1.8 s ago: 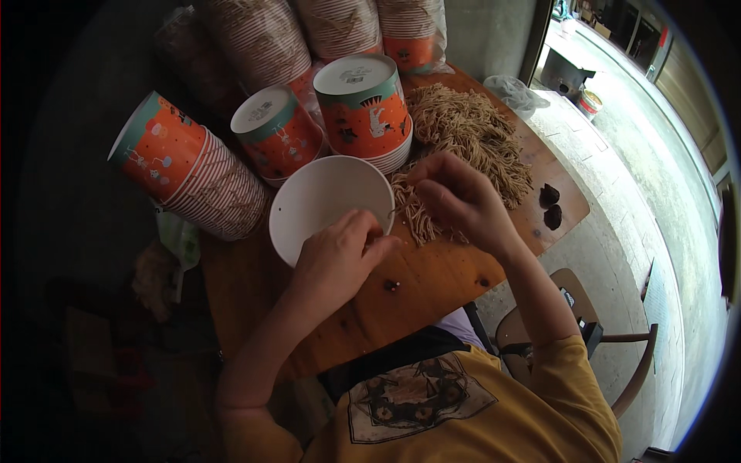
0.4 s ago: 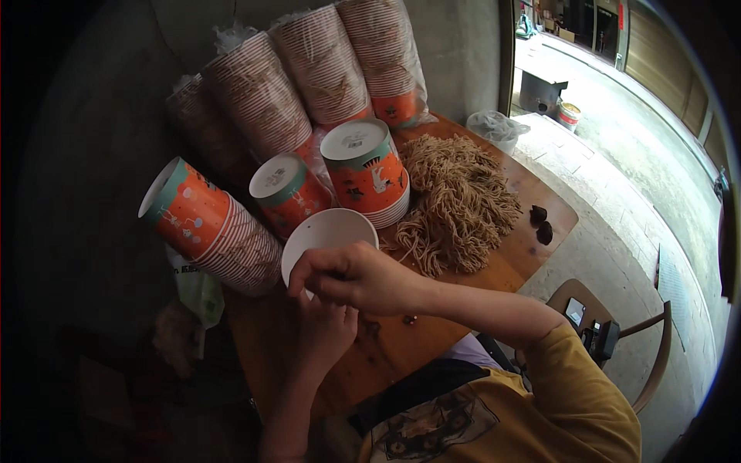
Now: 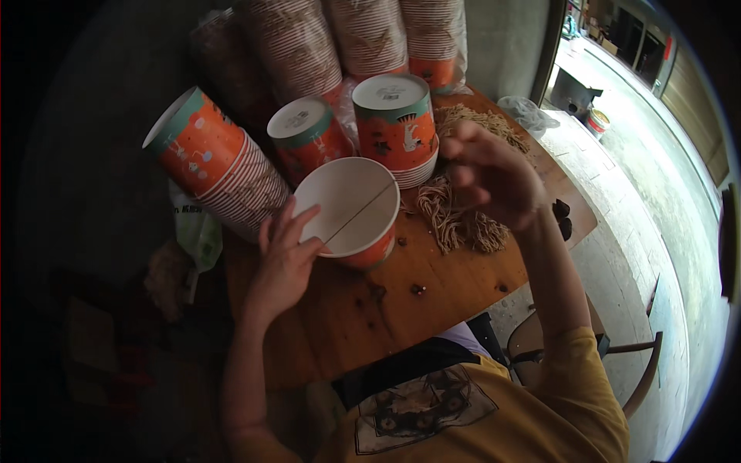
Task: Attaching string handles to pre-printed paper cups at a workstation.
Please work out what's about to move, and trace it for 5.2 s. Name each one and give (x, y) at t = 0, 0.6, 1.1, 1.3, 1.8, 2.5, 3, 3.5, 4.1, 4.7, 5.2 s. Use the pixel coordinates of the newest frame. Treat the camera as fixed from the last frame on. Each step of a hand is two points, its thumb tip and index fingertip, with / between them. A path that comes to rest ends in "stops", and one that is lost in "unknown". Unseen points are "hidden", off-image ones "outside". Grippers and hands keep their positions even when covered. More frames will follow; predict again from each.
orange and teal paper cup: (348, 213) (345, 222) (342, 223) (338, 222) (338, 222) (337, 222) (330, 217) (326, 222) stops
tan twine handle string: (370, 203) (377, 202) (382, 202) (348, 215) (346, 217) (338, 213) (328, 207) (328, 210) (329, 212) (357, 209) (370, 205)
left hand: (310, 254)/(318, 252) (315, 244)/(315, 222) (348, 258)/(357, 234) (345, 258)/(354, 233) (343, 258)/(353, 234) (344, 253)/(352, 225) (362, 229)/(365, 233) (370, 229)/(369, 234) (369, 233)/(368, 237) (351, 200)/(357, 203) (369, 203)/(371, 198)
right hand: (475, 145)/(448, 129) (470, 188)/(457, 184) (464, 179)/(439, 181) (390, 255)/(383, 252) (381, 248)/(380, 251) (373, 246)/(369, 246) (373, 241)/(368, 242) (380, 242)/(375, 243) (382, 244)/(377, 241) (402, 235)/(405, 228) (367, 198)/(369, 190)

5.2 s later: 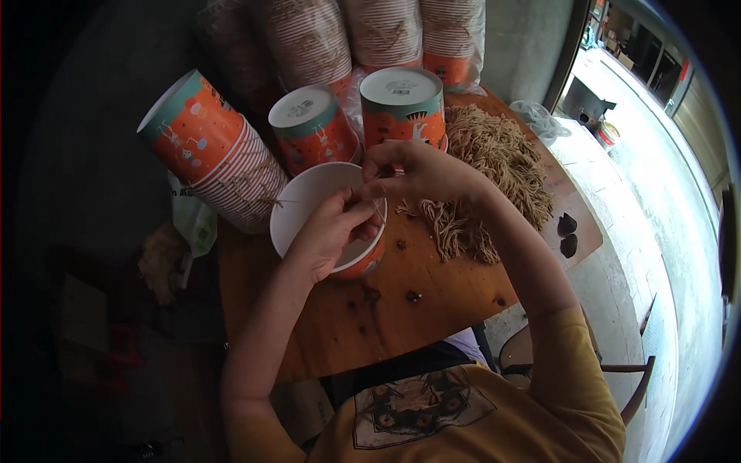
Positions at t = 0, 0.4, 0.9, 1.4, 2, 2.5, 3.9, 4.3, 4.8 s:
tan twine handle string: (373, 204) (368, 209) (325, 199) (339, 201) (322, 204) (328, 207) stops
left hand: (371, 202)/(374, 196) (376, 207)/(384, 212) (381, 203)/(386, 205) (382, 209)/(388, 207) (382, 221)/(382, 207) (387, 223)/(382, 213) (384, 221)/(380, 214) (385, 220)/(384, 214) (393, 218)/(388, 196)
right hand: (370, 196)/(373, 188) (358, 201)/(360, 197) (395, 193)/(400, 180) (386, 226)/(394, 227) (398, 217)/(393, 201) (405, 219)/(409, 214) (401, 224)/(404, 214) (403, 224)/(407, 215) (406, 216)/(409, 217)

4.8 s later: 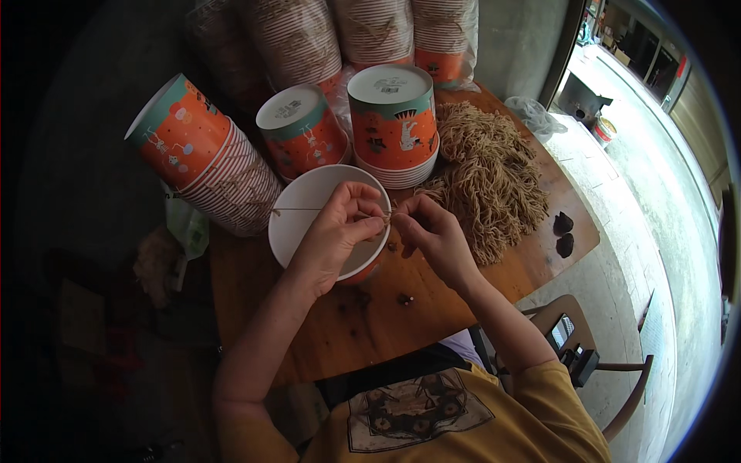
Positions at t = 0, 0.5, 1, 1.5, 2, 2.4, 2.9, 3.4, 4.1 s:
left hand: (382, 220)/(377, 198) (381, 217)/(376, 196) (382, 217)/(379, 200) (390, 226)/(389, 203) (381, 223)/(376, 211) (379, 224)/(379, 213) (377, 222)/(372, 213) (379, 222)/(375, 214) (380, 225)/(375, 218)

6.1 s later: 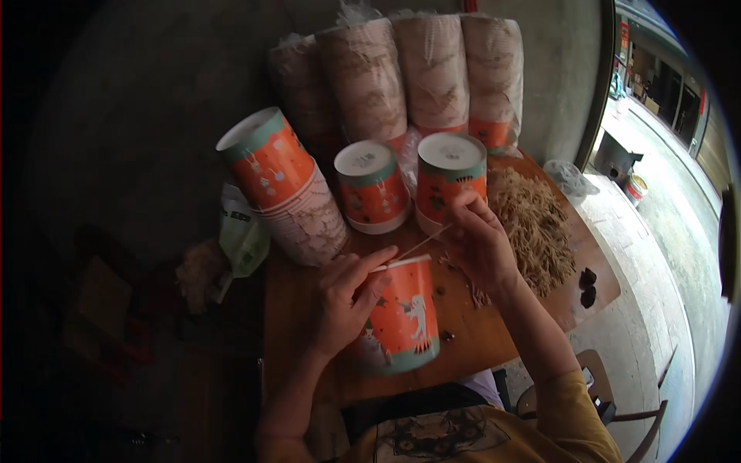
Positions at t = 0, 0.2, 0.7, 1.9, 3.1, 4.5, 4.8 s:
orange and teal paper cup: (397, 315) (367, 279) (248, 117) (271, 157) stops
orange and teal paper cup: (372, 181) (372, 181) (372, 181) (368, 169) (414, 203) (397, 265) (397, 265)
left hand: (386, 276)/(390, 251) (322, 206)/(333, 194) (195, 110)/(196, 79) (354, 239)/(343, 219) (341, 232)/(354, 209) (415, 286)/(421, 266) (433, 399)/(425, 358)
right hand: (461, 210)/(457, 202) (454, 293)/(430, 238) (292, 54)/(279, 79) (351, 164)/(360, 146) (445, 228)/(448, 172) (411, 411)/(399, 409) (422, 373)/(415, 387)

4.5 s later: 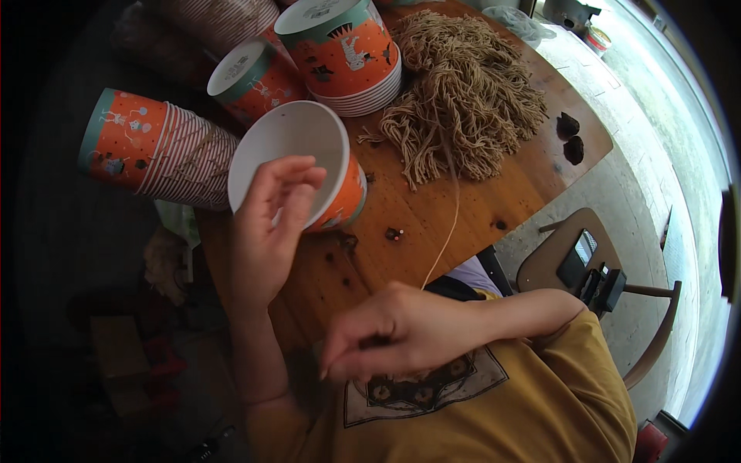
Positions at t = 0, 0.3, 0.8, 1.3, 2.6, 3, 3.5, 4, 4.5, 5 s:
orange and teal paper cup: (299, 166) (299, 166) (299, 166) (299, 166) (305, 176) (311, 179) (305, 180) (309, 179) stops
tan twine handle string: (447, 241) (451, 241) (436, 245) (435, 243) (355, 187) (370, 192) (364, 188) (345, 156) (368, 163) (361, 149)
left hand: (304, 193)/(306, 163) (371, 349)/(348, 289) (334, 331)/(330, 330) (345, 317)/(337, 312) (333, 216)/(340, 182) (354, 189)/(363, 192) (334, 177)/(330, 178) (329, 160)/(334, 151) (359, 167)/(366, 162) (369, 155)/(379, 152)
right hand: (344, 375)/(333, 372) (347, 314)/(350, 330) (344, 325)/(345, 336) (350, 311)/(358, 322) (359, 191)/(365, 189) (374, 197)/(383, 196) (383, 198)/(384, 190) (355, 174)/(358, 169) (374, 159)/(366, 151) (340, 128)/(330, 124)

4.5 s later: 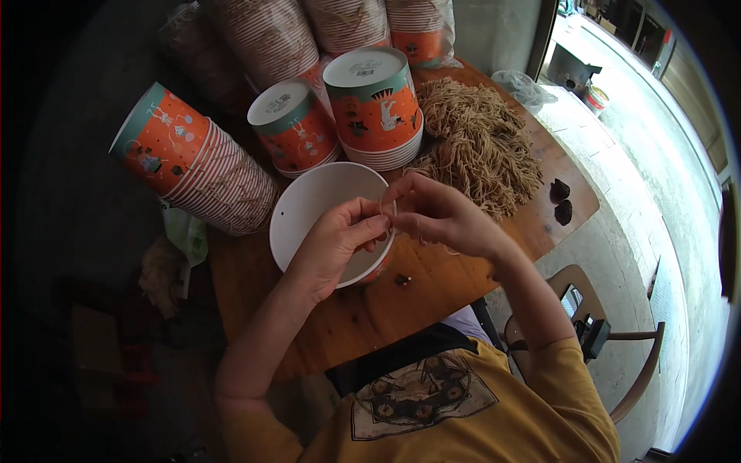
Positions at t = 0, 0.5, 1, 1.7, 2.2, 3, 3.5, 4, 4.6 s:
left hand: (384, 219)/(389, 215) (394, 210)/(402, 208) (397, 205)/(406, 212) (391, 215)/(401, 204) (392, 227)/(390, 208) (383, 210)/(392, 189) (382, 214)/(380, 203) (381, 215)/(380, 195) (387, 203)/(381, 180)
right hand: (399, 214)/(391, 206) (375, 184)/(366, 178) (419, 195)/(421, 180) (410, 211)/(410, 195) (420, 215)/(421, 207) (400, 216)/(405, 206) (397, 217)/(404, 206) (395, 219)/(401, 210) (403, 213)/(405, 198)

